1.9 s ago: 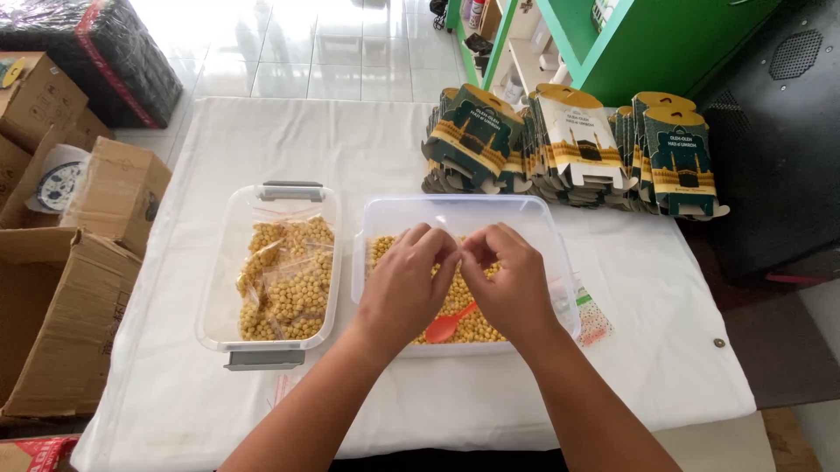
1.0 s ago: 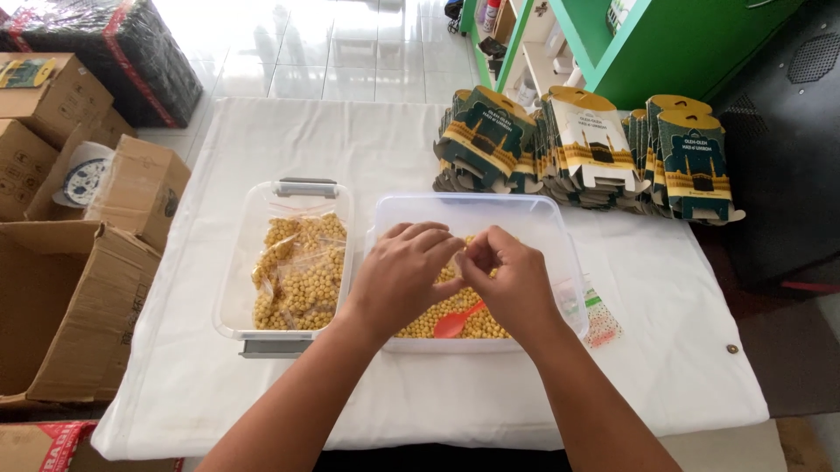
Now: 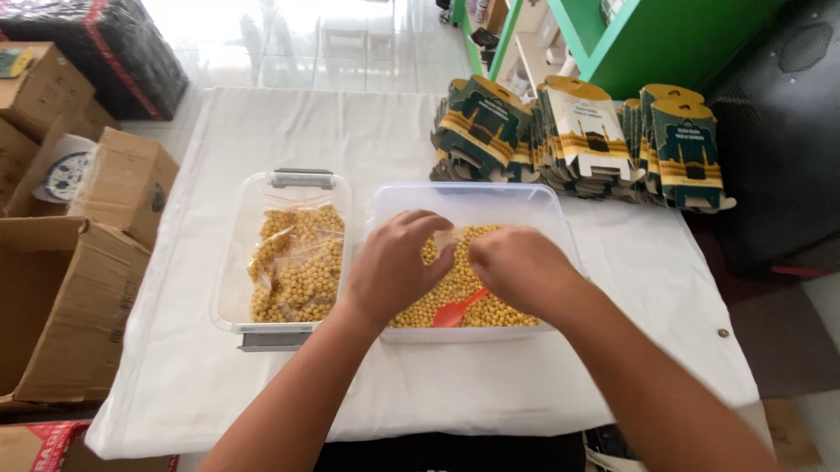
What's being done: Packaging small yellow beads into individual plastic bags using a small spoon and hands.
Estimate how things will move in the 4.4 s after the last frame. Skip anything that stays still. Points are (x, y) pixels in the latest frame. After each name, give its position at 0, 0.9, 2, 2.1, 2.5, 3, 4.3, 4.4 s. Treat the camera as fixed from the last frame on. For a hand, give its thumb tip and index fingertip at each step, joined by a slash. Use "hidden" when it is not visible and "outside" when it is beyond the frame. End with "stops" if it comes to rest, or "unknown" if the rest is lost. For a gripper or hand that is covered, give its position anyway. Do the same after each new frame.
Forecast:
orange plastic spoon: (455, 311) (490, 307) (487, 234) (491, 229) (470, 284) (482, 285) (478, 257) (467, 264)
left hand: (452, 250)/(452, 227) (451, 253)/(447, 228) (451, 272)/(443, 241) (449, 267)/(440, 240) (450, 262)/(442, 238) (448, 266)/(444, 242) (450, 238)/(444, 217) (451, 240)/(446, 218)
right hand: (478, 260)/(480, 262) (503, 286)/(504, 292) (512, 220)/(508, 226) (516, 217)/(516, 223) (485, 267)/(488, 271) (493, 273)/(489, 280) (500, 252)/(498, 250) (486, 254)/(484, 256)

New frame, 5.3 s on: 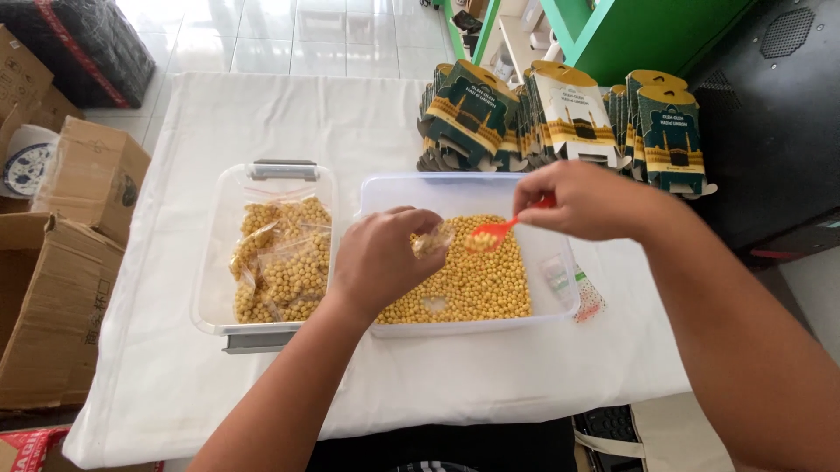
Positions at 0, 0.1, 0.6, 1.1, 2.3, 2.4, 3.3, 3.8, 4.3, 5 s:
orange plastic spoon: (504, 228) (503, 218) (474, 211) (453, 298) stops
small clear zip bag: (432, 240) (433, 241) (430, 240) (441, 234) (445, 233) (447, 234) (442, 239) (432, 230) (369, 207) hidden
left hand: (450, 248)/(434, 223) (446, 250)/(435, 225) (444, 248)/(432, 227) (448, 226)/(425, 225) (434, 218)/(434, 216) (432, 217)/(435, 216) (436, 225)/(437, 226) (418, 211)/(419, 216) (357, 183)/(360, 180) (320, 393)/(316, 369)
right hand: (521, 218)/(520, 226) (524, 202)/(525, 209) (499, 196)/(508, 206) (439, 285)/(457, 256) (456, 215)/(458, 216) (457, 214)/(458, 219) (444, 220)/(448, 224) (445, 217)/(452, 221) (443, 219)/(462, 220) (443, 234)/(466, 240)

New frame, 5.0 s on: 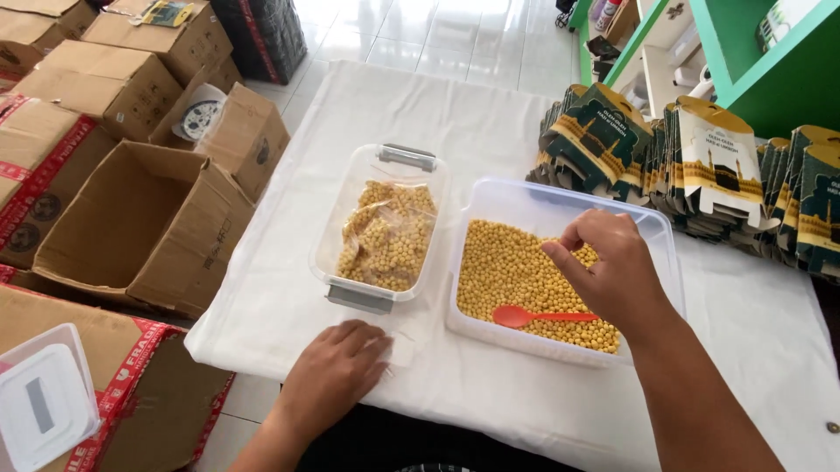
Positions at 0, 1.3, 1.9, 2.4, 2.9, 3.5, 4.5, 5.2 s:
small clear zip bag: (396, 349) (379, 280) (555, 213) (561, 203) (573, 220) (563, 222) (568, 226) (562, 231)
left hand: (388, 362)/(390, 339) (387, 293)/(386, 303) (563, 212)/(549, 205) (554, 217)/(540, 179) (577, 228)/(567, 220) (561, 221)/(572, 212) (565, 226)/(561, 218) (570, 230)/(565, 231)
right hand: (546, 247)/(567, 259) (543, 248)/(565, 264) (569, 222)/(572, 223) (594, 213)/(592, 202) (570, 227)/(584, 204) (561, 236)/(571, 212) (573, 225)/(572, 222) (556, 234)/(563, 245)

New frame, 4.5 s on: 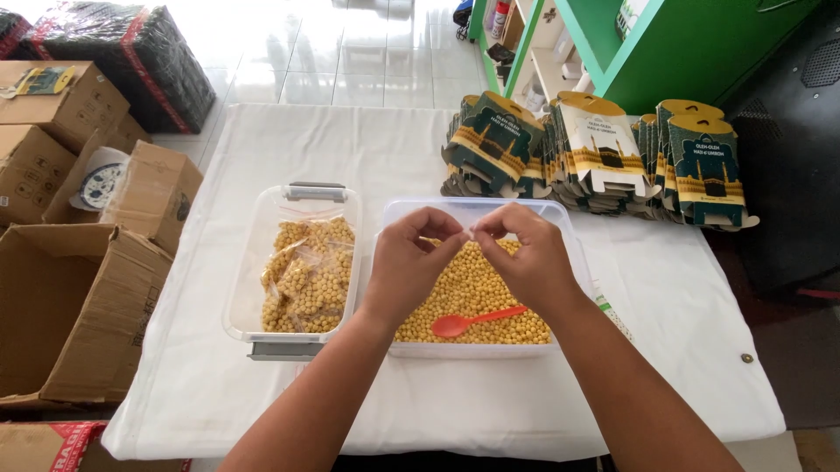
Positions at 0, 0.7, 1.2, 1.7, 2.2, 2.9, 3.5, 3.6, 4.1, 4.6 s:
small clear zip bag: (470, 237) (467, 243) (465, 242) (465, 246) (473, 244) (471, 245) (473, 245) (474, 246) (475, 255) (472, 247)
left hand: (467, 238)/(462, 230) (472, 241)/(470, 242) (467, 238)/(464, 246) (466, 246)/(457, 253) (469, 248)/(460, 256) (482, 258)/(481, 222) (478, 250)/(480, 226) (477, 252)/(479, 227) (481, 251)/(479, 240) (483, 258)/(482, 230)
right hand: (474, 235)/(474, 232) (462, 247)/(472, 255) (467, 240)/(471, 245) (465, 240)/(478, 261) (481, 237)/(488, 249) (476, 239)/(482, 238) (469, 243)/(481, 228) (472, 238)/(482, 235) (473, 242)/(480, 246) (472, 242)/(481, 258)

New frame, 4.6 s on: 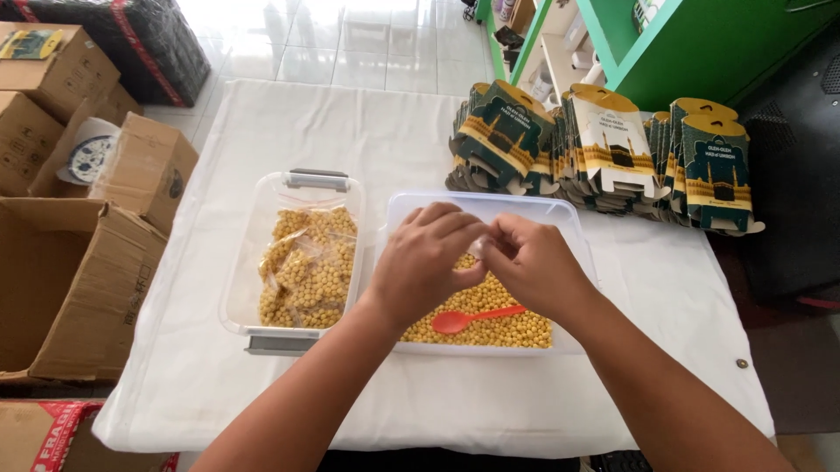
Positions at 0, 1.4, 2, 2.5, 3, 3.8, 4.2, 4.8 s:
orange plastic spoon: (472, 317) (433, 317) (459, 326) (516, 240) (492, 232) (471, 316) (488, 321) (491, 330)
small clear zip bag: (478, 248) (453, 239) (452, 248) stops
left hand: (488, 260)/(489, 231) (469, 253)/(466, 219) (472, 263)/(466, 225) (467, 269)/(464, 238) (465, 270)/(459, 239) (469, 261)/(460, 232) stops
right hand: (478, 243)/(486, 259) (455, 298)/(464, 301) (480, 319)/(478, 333) (539, 229)/(538, 251) (515, 237)/(535, 252) (497, 304)/(492, 314) (513, 316)/(507, 319) (516, 325)/(511, 333)

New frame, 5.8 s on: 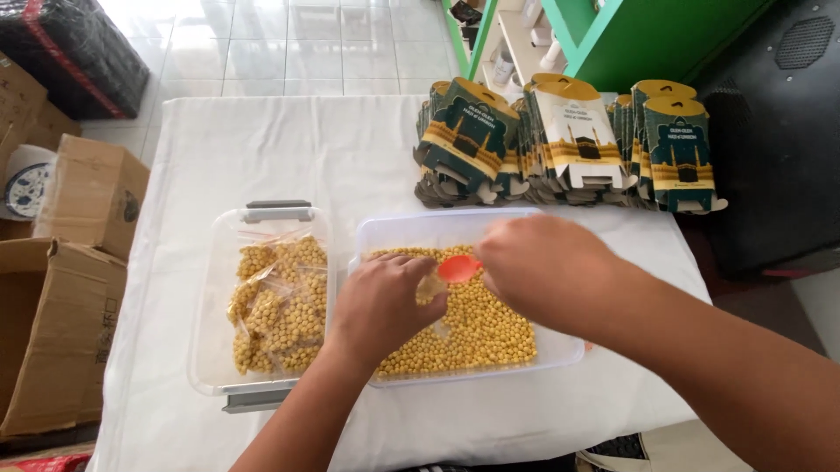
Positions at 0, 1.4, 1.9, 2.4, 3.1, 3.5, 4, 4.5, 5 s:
orange plastic spoon: (467, 266) (455, 348) (477, 318) (483, 272) (477, 327) (457, 344) stops
small clear zip bag: (429, 287) (425, 276) (428, 281) (436, 288) (424, 280) (437, 270) (442, 270) (446, 280) (445, 283)
left hand: (443, 296)/(432, 266) (442, 284)/(432, 259) (446, 290)/(436, 263) (447, 303)/(436, 275) (443, 281)/(436, 267) (442, 279)/(428, 265) (428, 260)/(430, 260) (434, 265)/(433, 267) (436, 273)/(438, 272)
right hand: (494, 268)/(508, 275) (479, 333)/(481, 339) (500, 309)/(497, 319) (503, 270)/(510, 287) (502, 322)/(499, 327) (432, 284)/(444, 291) (456, 263)/(455, 255) (458, 265)/(460, 267) (456, 274)/(459, 279)

